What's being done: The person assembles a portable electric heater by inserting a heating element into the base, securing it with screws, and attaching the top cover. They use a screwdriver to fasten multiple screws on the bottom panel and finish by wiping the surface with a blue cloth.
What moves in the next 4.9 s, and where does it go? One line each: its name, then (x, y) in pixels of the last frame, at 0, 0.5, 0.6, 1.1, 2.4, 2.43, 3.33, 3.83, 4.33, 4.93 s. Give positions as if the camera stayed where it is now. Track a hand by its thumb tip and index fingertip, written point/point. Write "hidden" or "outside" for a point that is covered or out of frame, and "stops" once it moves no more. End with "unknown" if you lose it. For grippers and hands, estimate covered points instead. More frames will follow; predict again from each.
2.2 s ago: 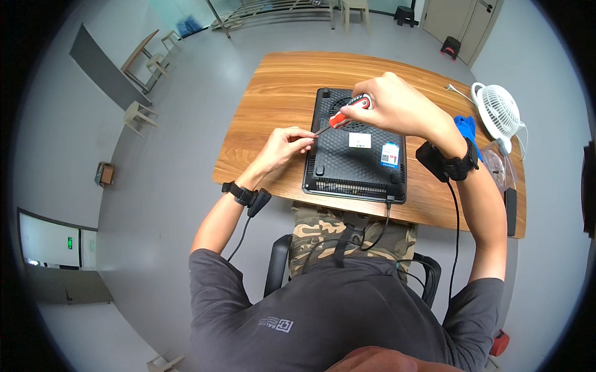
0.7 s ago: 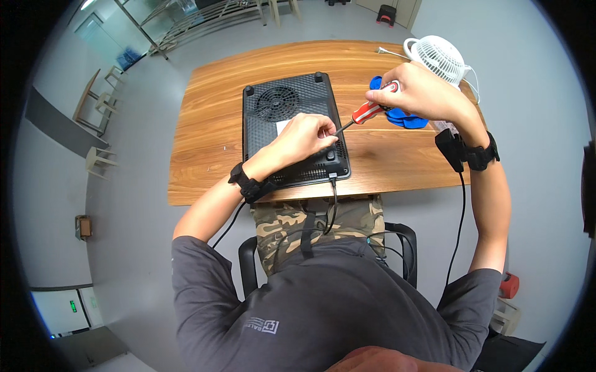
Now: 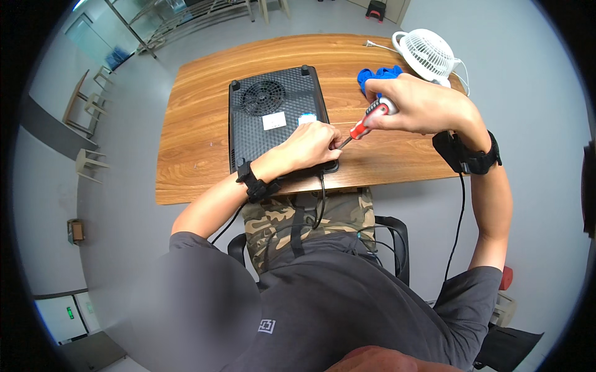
screwdriver with stars-and-stripes handle: (367, 122) (353, 125) (353, 126) (353, 130) (342, 145) (342, 145) (337, 143) (334, 141) (334, 144) (334, 148)
left hand: (337, 153)/(332, 146) (338, 160)/(330, 151) (340, 160)/(330, 151) (321, 170)/(338, 144) stops
right hand: (376, 121)/(383, 104) (354, 128)/(355, 105) (356, 129)/(354, 107) (359, 132)/(355, 112) (349, 152)/(339, 130) (349, 152)/(338, 130) (334, 145)/(336, 124) (329, 133)/(329, 118) (327, 138)/(331, 129) (329, 141)/(330, 124)

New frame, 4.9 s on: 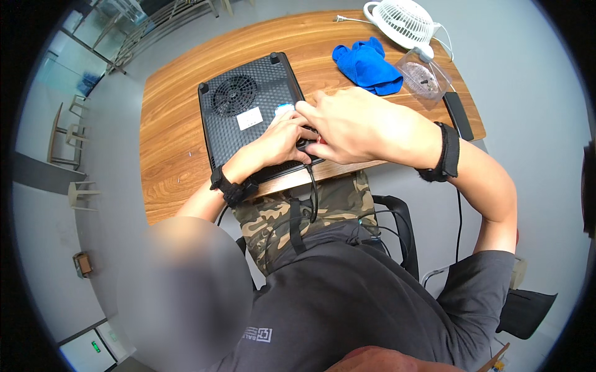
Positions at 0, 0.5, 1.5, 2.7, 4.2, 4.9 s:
left hand: (309, 163)/(317, 137) (312, 161)/(322, 138) (309, 163)/(322, 137) (310, 162)/(324, 137) (190, 148)/(187, 146) (193, 154)/(192, 151)
right hand: (312, 132)/(310, 112) (304, 132)/(318, 120) (321, 138)/(321, 124) (325, 137)/(318, 128) (322, 142)/(329, 126) (324, 144)/(328, 124)

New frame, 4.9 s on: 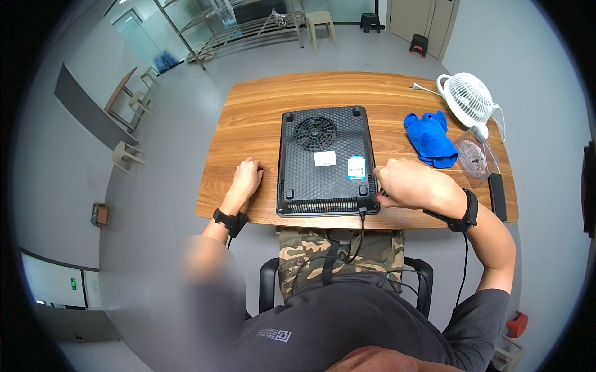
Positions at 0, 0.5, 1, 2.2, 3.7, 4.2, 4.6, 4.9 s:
screwdriver with stars-and-stripes handle: (382, 193) (383, 192) (381, 181) (383, 135) (404, 126) (399, 79) (378, 77) (371, 78)
small silver screw: hidden hidden hidden (343, 156) (360, 146) (376, 93) (369, 88) (365, 90)
left hand: (260, 171)/(259, 167) (259, 176)/(259, 172) (260, 158)/(253, 159) (341, 159)/(339, 153) (358, 150)/(356, 145) (364, 128)/(360, 99) (351, 150)/(345, 113) (351, 150)/(345, 113)
right hand: (382, 199)/(389, 183) (382, 200)/(388, 184) (382, 192)/(395, 177) (382, 141)/(394, 129) (406, 132)/(410, 119) (408, 80)/(402, 69) (381, 77)/(380, 70) (375, 80)/(375, 73)

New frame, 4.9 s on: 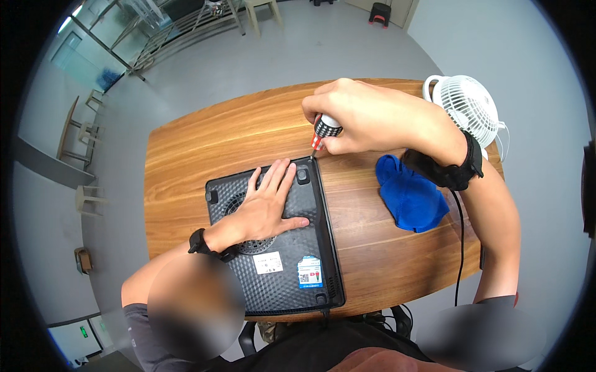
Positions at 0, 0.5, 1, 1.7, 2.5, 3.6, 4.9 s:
screwdriver with stars-and-stripes handle: (322, 133) (316, 136) (306, 144) (303, 136) (315, 127) (313, 130) (311, 136)
right hand: (330, 138)/(329, 119) (324, 140)/(319, 121) (292, 133)/(312, 118) (277, 114)/(310, 114) (306, 125)/(324, 101) (299, 121)/(316, 113) (300, 122)/(317, 123)

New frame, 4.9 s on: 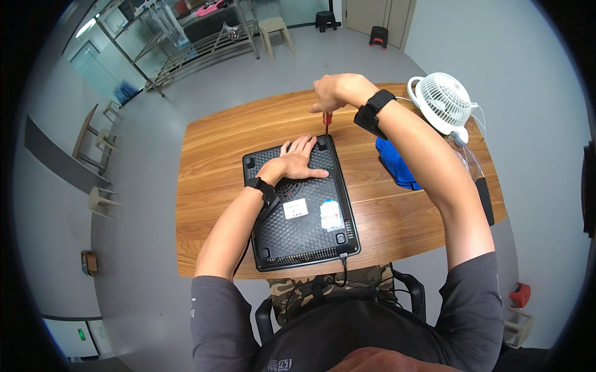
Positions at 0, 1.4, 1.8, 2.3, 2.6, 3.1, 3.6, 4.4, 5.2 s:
screwdriver with stars-and-stripes handle: (327, 115) (327, 114) (330, 114) (328, 115) (326, 114) (330, 113) (318, 97) (256, 167) (259, 171)
right hand: (320, 105)/(331, 107) (323, 108)/(333, 107) (325, 102)/(332, 111) (328, 113)/(338, 109) (325, 109)/(338, 107) (326, 107)/(335, 98) (317, 93)/(325, 81) (253, 179)/(262, 148) (256, 181)/(267, 155)

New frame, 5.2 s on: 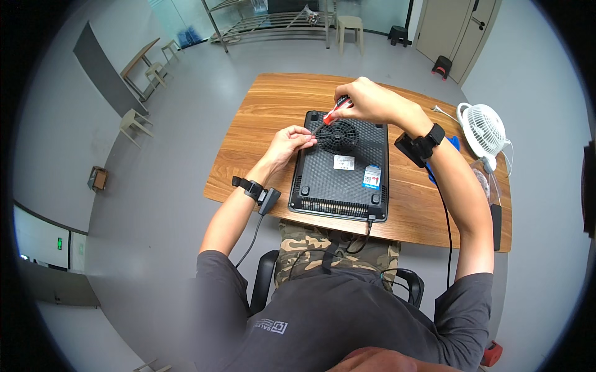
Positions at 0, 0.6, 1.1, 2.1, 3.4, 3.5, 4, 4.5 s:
screwdriver with stars-and-stripes handle: (334, 113) (336, 114) (342, 108) (316, 86) stops
small silver screw: (314, 135) (314, 135) (315, 132) (312, 109) hidden hidden hidden hidden
left hand: (307, 134)/(309, 133) (310, 135)/(311, 133) (310, 131)/(314, 129) (312, 111)/(312, 112) (318, 136)/(309, 116) (317, 138)/(309, 118) (315, 136)/(308, 118) (321, 137)/(315, 121)
right hand: (331, 118)/(343, 105) (332, 120)/(344, 108) (340, 107)/(350, 98) (312, 85)/(321, 78) (317, 86)/(322, 75) (314, 86)/(320, 77) (301, 85)/(319, 79) (308, 85)/(316, 81)

